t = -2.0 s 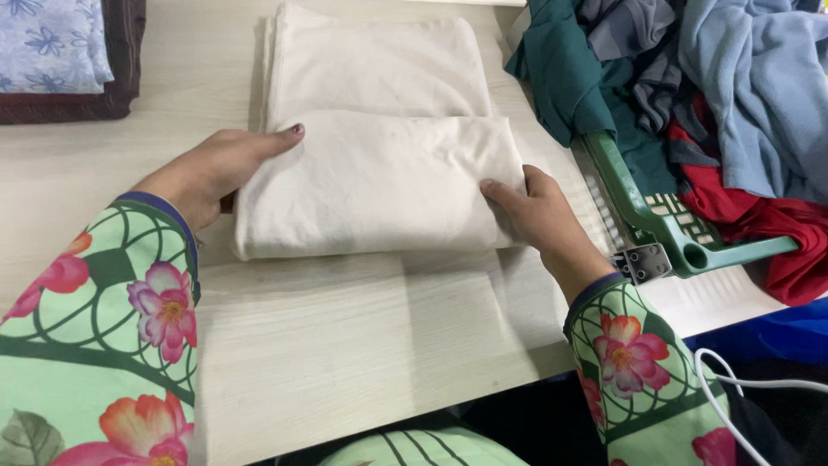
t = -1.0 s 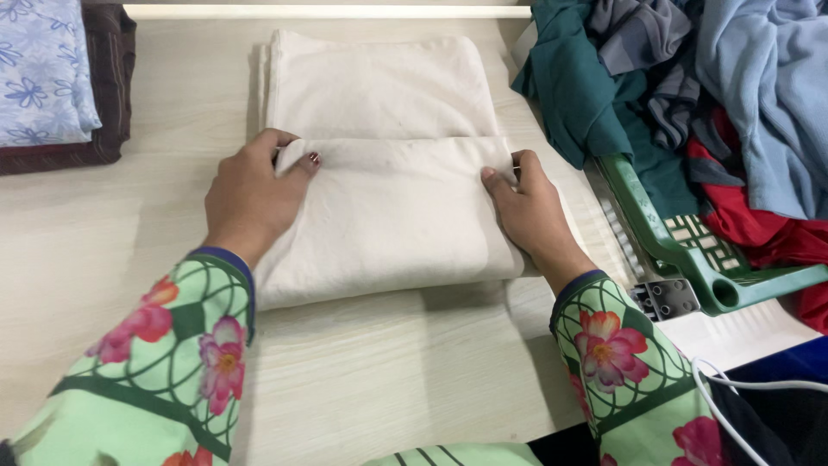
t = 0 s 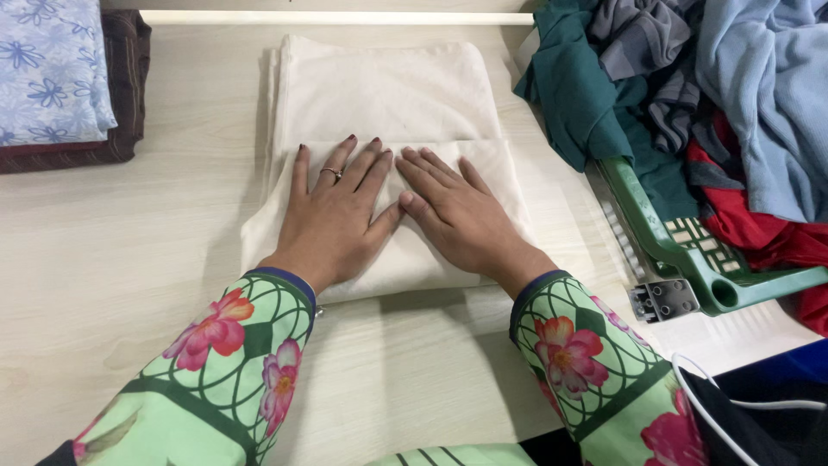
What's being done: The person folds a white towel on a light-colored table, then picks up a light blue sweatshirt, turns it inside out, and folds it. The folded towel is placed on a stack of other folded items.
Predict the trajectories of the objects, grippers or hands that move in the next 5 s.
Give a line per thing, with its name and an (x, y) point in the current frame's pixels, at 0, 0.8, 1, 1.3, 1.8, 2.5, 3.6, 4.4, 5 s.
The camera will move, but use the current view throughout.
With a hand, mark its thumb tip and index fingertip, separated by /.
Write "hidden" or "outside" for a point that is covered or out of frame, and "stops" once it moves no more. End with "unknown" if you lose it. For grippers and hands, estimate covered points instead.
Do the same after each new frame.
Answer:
white towel: (386, 175) (386, 175) (386, 175) (386, 175) (382, 175) (383, 242) (379, 245) (381, 243) (374, 250)
left hand: (401, 209)/(387, 153) (392, 188)/(389, 126) (397, 197)/(372, 145) (360, 180)/(318, 132) (379, 308)/(361, 212) (361, 287)/(345, 291) (340, 221)/(309, 219) (364, 262)/(361, 216) (246, 279)/(325, 243)
right hand: (401, 196)/(398, 156) (394, 192)/(389, 149) (405, 197)/(403, 156) (446, 189)/(457, 149) (440, 306)/(442, 208) (458, 256)/(451, 225) (460, 180)/(471, 179) (436, 231)/(424, 217) (517, 266)/(457, 241)

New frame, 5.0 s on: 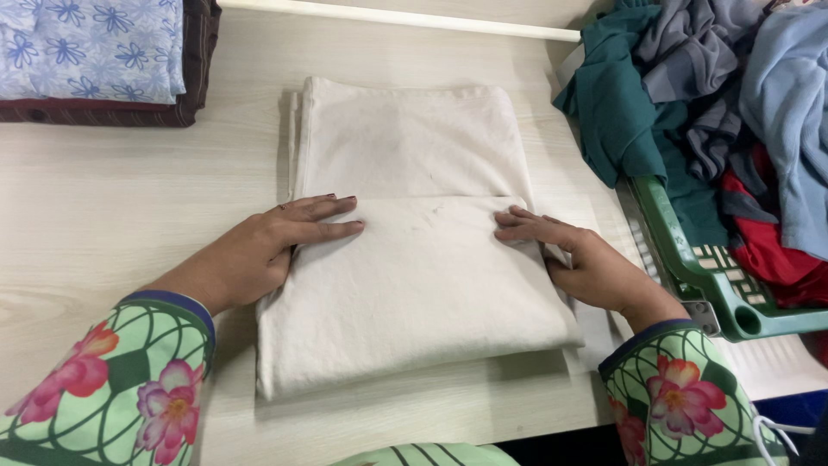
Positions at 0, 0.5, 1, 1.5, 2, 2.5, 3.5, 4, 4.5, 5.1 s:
white towel: (414, 239) (413, 238) (414, 237) (420, 225) (422, 145) (416, 157) (413, 170) (418, 204) (422, 229) (415, 227)
left hand: (290, 253)/(368, 227) (286, 255)/(354, 234) (286, 278)/(351, 238) (300, 264)/(335, 227) (335, 147)/(311, 174) (301, 165)/(303, 184) (343, 262)/(318, 212) (341, 295)/(325, 265) (309, 225)/(295, 264) (353, 270)/(317, 273)
right hand: (555, 272)/(496, 240) (561, 276)/(503, 250) (564, 277)/(504, 250) (535, 271)/(513, 233) (524, 174)/(522, 176) (546, 148)/(529, 155) (525, 153)/(522, 157) (534, 177)/(535, 203) (556, 206)/(552, 237) (522, 184)/(541, 184)

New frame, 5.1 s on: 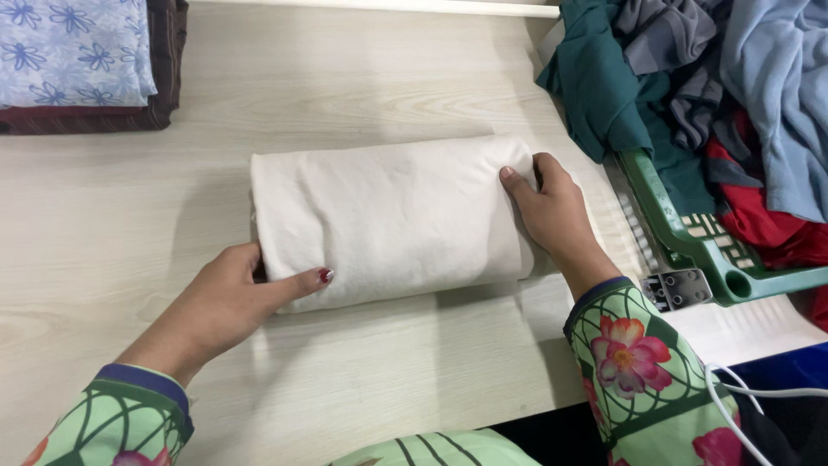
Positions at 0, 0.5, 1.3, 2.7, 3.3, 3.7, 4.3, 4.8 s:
white towel: (393, 220) (396, 227) (396, 227) (408, 300) (411, 222) (417, 170) (397, 186) (399, 189)
left hand: (332, 269)/(298, 274) (296, 194)/(232, 171) (370, 202)/(324, 146) (330, 261)/(300, 220) (323, 198)/(310, 150) (304, 217)/(313, 190) (336, 230)/(327, 204) (316, 231)/(317, 200)
right hand: (502, 168)/(523, 167) (516, 168)/(535, 128) (406, 198)/(422, 144) (486, 239)/(513, 195) (517, 173)/(529, 139) (520, 222)/(528, 200) (476, 225)/(473, 204) (492, 226)/(492, 206)

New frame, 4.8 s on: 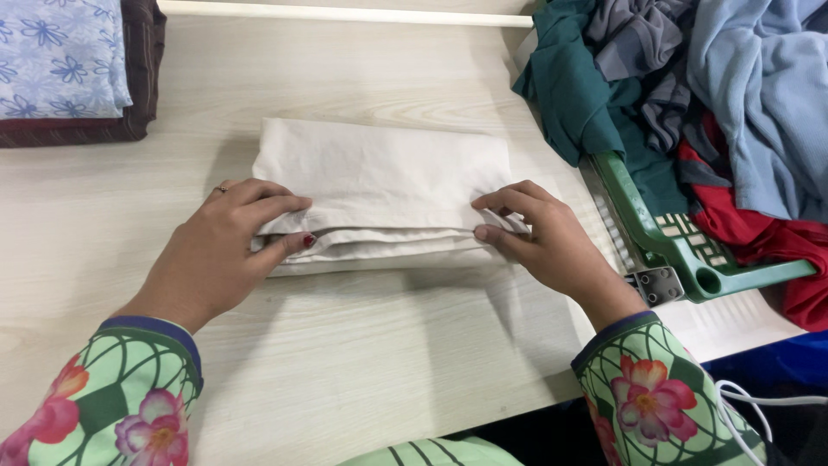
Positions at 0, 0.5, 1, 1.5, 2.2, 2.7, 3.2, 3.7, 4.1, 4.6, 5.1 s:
white towel: (386, 194) (387, 194) (385, 201) (382, 215) (382, 215) (382, 215) (382, 215) (382, 215) (383, 222) (387, 211) (381, 212)
left hand: (302, 238)/(302, 207) (273, 217)/(285, 199) (278, 255)/(283, 251) (364, 161)/(363, 129) (335, 228)/(303, 161) (290, 218)/(291, 182) (365, 212)/(354, 161) (342, 335)/(329, 222) (307, 327)/(317, 234) (257, 298)/(285, 238) (230, 245)/(233, 213)
right hand: (477, 229)/(476, 210) (501, 214)/(497, 204) (495, 245)/(504, 246) (416, 167)/(424, 149) (437, 210)/(443, 165) (439, 201)/(445, 169) (416, 216)/(414, 172) (453, 336)/(446, 219) (487, 303)/(465, 229) (497, 262)/(506, 211) (537, 222)/(545, 205)

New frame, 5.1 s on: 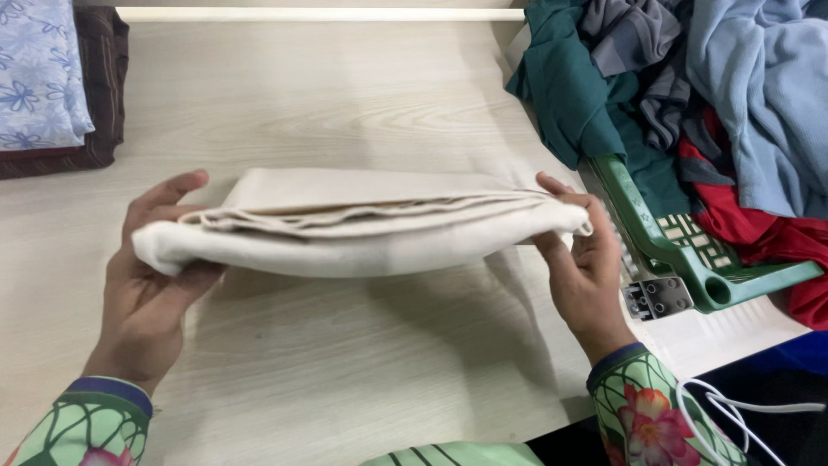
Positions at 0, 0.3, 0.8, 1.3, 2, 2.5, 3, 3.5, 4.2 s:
white towel: (369, 223) (368, 237) (371, 278) (365, 276) (358, 274) (336, 294) (224, 303) (65, 325) (24, 318)
left hand: (218, 258)/(221, 225) (167, 172)/(194, 183) (244, 208)/(182, 181) (382, 261)/(352, 191) (272, 234)/(188, 209) (248, 259)/(231, 262) (103, 257)/(81, 252) outside outside
right hand: (534, 226)/(542, 209) (550, 180)/(538, 186) (478, 213)/(518, 187) (391, 256)/(401, 193) (438, 238)/(509, 198) (420, 237)/(477, 202) (325, 245)/(386, 214) (261, 223)/(328, 197) (186, 264)/(258, 215)

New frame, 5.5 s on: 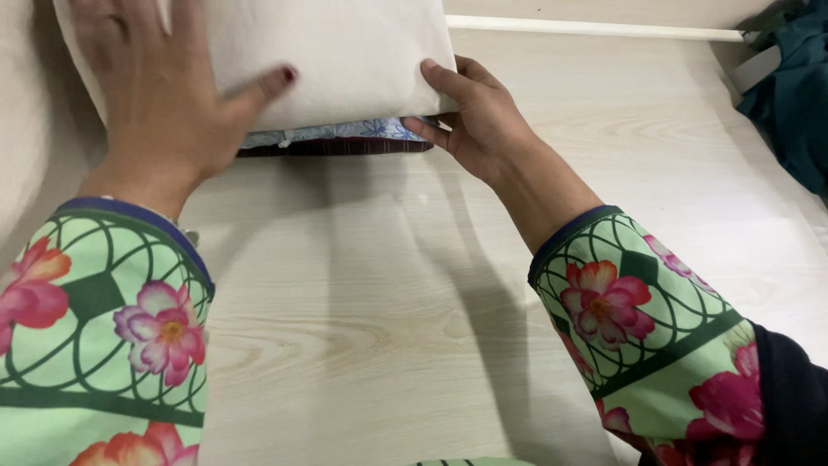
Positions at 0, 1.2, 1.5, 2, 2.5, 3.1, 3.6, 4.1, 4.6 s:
white towel: (278, 58) (258, 58) (258, 58) hidden hidden hidden hidden hidden hidden
light blue sweatshirt: outside outside outside outside outside outside outside outside (766, 181)
left hand: (275, 91)/outside (426, 269)/(412, 208) (492, 297)/(486, 246) (570, 281)/(570, 227) (573, 278)/(566, 227) (580, 276)/(567, 229) (546, 302)/(563, 256) (509, 211)/(528, 210) (501, 154)/(487, 98)
right hand: (428, 68)/(434, 64) (440, 282)/(432, 243) (497, 314)/(492, 270) (570, 312)/(567, 263) (595, 299)/(589, 258) (812, 175)/(826, 172) (577, 236)/(556, 225) (575, 265)/(560, 206) (621, 276)/(658, 214)

